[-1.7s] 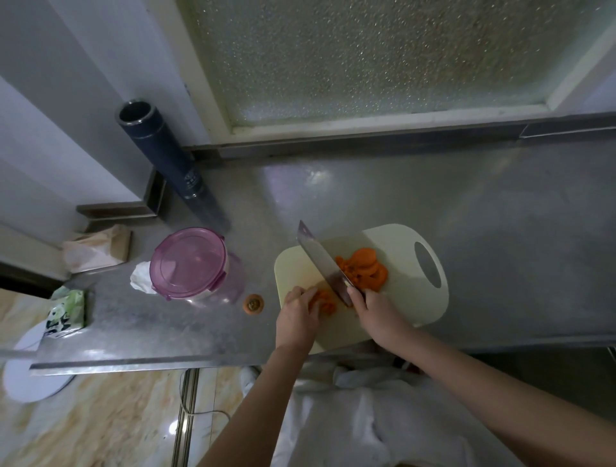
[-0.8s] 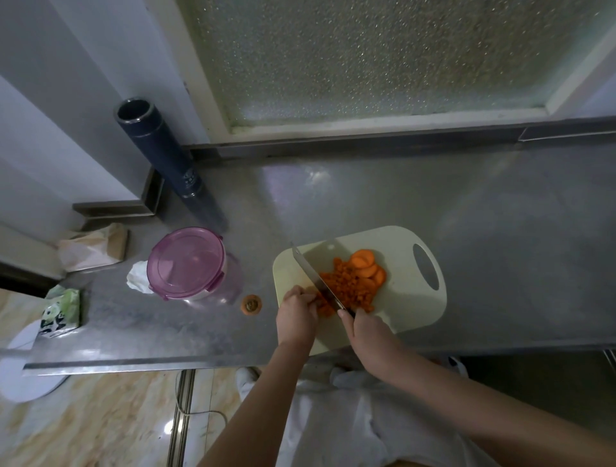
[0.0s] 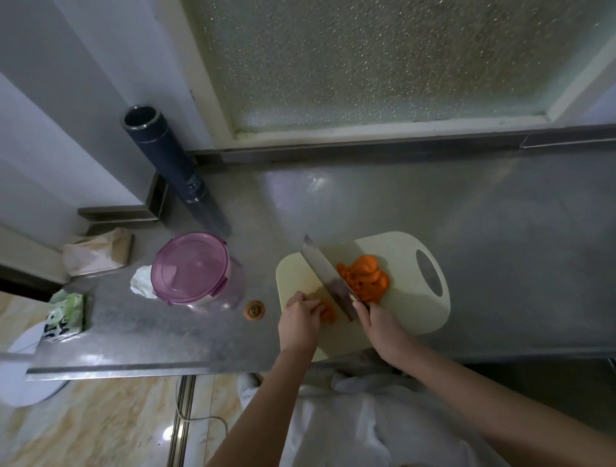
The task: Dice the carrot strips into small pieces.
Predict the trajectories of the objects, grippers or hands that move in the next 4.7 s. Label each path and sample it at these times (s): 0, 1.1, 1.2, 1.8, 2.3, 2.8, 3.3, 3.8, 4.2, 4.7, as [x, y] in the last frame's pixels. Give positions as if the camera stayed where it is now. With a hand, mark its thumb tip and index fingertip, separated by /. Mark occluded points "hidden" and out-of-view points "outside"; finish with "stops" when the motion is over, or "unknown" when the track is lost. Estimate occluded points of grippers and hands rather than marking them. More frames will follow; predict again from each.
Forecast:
kitchen knife with black handle: [331, 278] [319, 292] [316, 291] [318, 287] [327, 280] [332, 282] [329, 290] [325, 291] [325, 294] [314, 290]
left hand: [321, 302]/[321, 299] [312, 309]/[320, 303] [312, 309]/[320, 303] [311, 309]/[320, 306] [314, 307]/[319, 305] [310, 304]/[317, 292] [324, 316]/[306, 292] [317, 316]/[319, 301] [312, 320]/[321, 312] [310, 323]/[317, 313]
right hand: [354, 299]/[358, 317] [340, 316]/[354, 327] [337, 315]/[350, 323] [342, 308]/[351, 323] [349, 295]/[354, 316] [355, 297]/[359, 321] [351, 304]/[357, 329] [349, 307]/[356, 325] [349, 312]/[356, 332] [332, 313]/[344, 324]

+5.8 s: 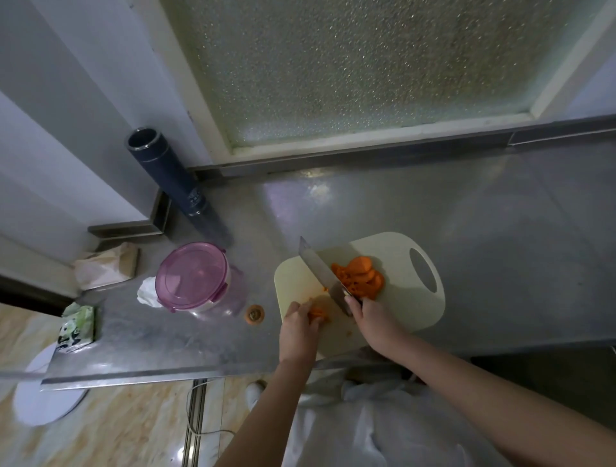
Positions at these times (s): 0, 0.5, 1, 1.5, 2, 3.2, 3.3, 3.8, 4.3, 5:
kitchen knife with black handle: [326, 276] [323, 281] [321, 293] [312, 295] [307, 285] [324, 279] [324, 279] [327, 287] [320, 282] [328, 273]
right hand: [347, 293]/[354, 313] [344, 298]/[356, 325] [343, 311]/[352, 332] [333, 315]/[346, 325] [328, 303]/[341, 316] [345, 298]/[352, 318] [345, 298]/[352, 318] [348, 305]/[357, 328] [337, 306]/[348, 321] [349, 291]/[356, 311]

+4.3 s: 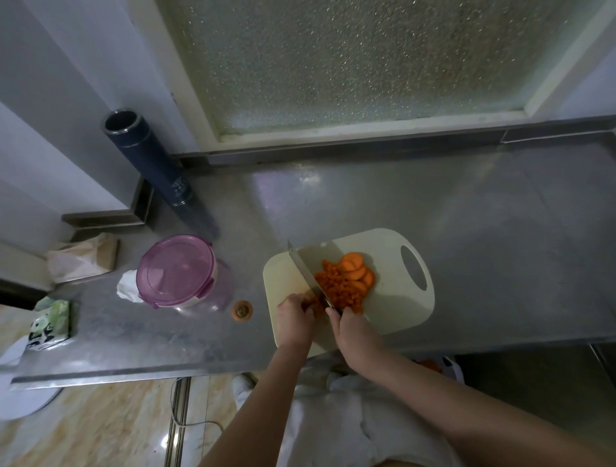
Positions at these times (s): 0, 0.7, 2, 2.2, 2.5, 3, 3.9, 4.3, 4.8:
kitchen knife with black handle: [310, 278] [318, 269] [300, 283] [302, 273] [313, 268] [311, 285] [305, 273] [353, 234] [378, 236]
bunch of carrot strips: [311, 302] [314, 306] [307, 304] [308, 307] [310, 308] [308, 310] [309, 310] [327, 279] hidden
left hand: [308, 305]/[312, 306] [309, 301]/[315, 296] [303, 314]/[315, 306] [309, 314]/[318, 306] [313, 308]/[316, 306] [308, 311]/[310, 309] [309, 314]/[312, 311] [334, 279]/[327, 266] [356, 270]/[356, 253]
right hand: [328, 303]/[338, 318] [340, 288]/[346, 308] [316, 301]/[330, 307] [324, 292]/[334, 303] [337, 289]/[339, 304] [333, 305]/[340, 319] [325, 295]/[332, 306] [375, 267]/[370, 280] [395, 268]/[392, 288]

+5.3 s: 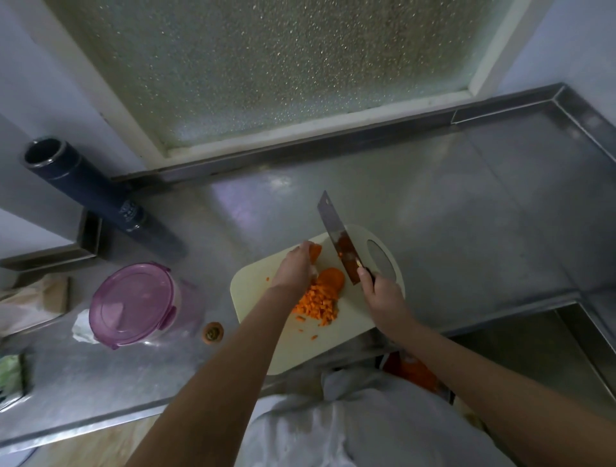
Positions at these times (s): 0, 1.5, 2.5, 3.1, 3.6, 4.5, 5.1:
kitchen knife with black handle: [341, 238] [289, 284] [276, 297] [316, 267] [333, 257] [290, 302] [312, 289]
stack of round carrot slices: [313, 252] [248, 305] [248, 315] [278, 312] [279, 306] hidden hidden
pile of diced carrot: [317, 303] [313, 288] [314, 292] [314, 292] [314, 292] [314, 274] [319, 283]
left hand: [308, 262]/[312, 246] [248, 313]/[241, 296] [246, 322]/[243, 305] [275, 314]/[262, 291] [330, 288]/[316, 263] [342, 284]/[336, 294] [288, 269]/[294, 256]
right hand: [359, 270]/[362, 293] [314, 309]/[319, 335] [300, 324]/[313, 348] [332, 293]/[341, 322] [350, 278]/[349, 316] [337, 327]/[348, 314] [340, 311]/[359, 315]

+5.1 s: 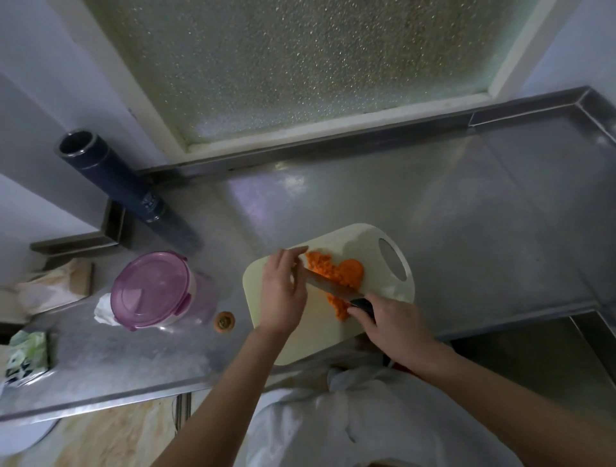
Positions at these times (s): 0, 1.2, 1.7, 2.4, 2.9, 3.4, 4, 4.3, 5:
kitchen knife with black handle: [322, 283] [305, 268] [300, 277] [296, 280] [295, 281] [285, 275] [295, 273] [298, 280] [295, 280]
left hand: [300, 261]/[306, 249] [291, 298]/[294, 280] [300, 307]/[283, 282] [296, 302]/[282, 296] stops
right hand: [349, 306]/[368, 311] [329, 297]/[340, 315] [321, 303]/[330, 318] [319, 302]/[331, 316] [315, 304]/[328, 319] [303, 299]/[316, 312] [319, 293]/[331, 316] [321, 300]/[330, 321] [316, 304]/[327, 322]

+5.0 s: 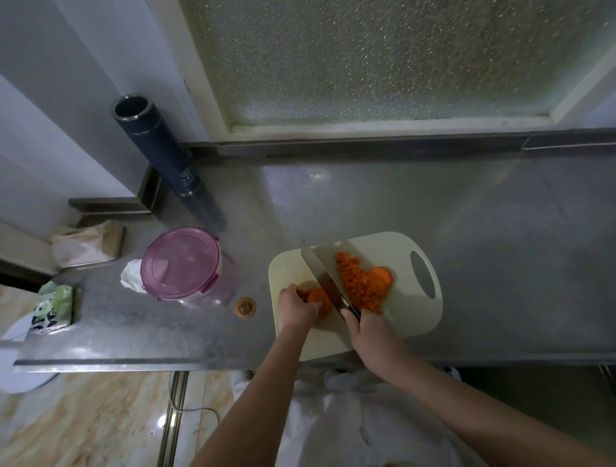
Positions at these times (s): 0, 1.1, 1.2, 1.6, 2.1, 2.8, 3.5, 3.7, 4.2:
kitchen knife with black handle: [324, 279] [321, 260] [324, 265] [326, 281] [317, 276] [320, 266] [325, 278] [324, 280] [317, 280]
right hand: [343, 306]/[350, 326] [338, 291]/[342, 311] [344, 295]/[351, 317] [346, 307]/[351, 328] [335, 302]/[343, 322] [336, 288]/[347, 312] [343, 303]/[355, 328] [343, 305]/[354, 330] [336, 305]/[345, 321]

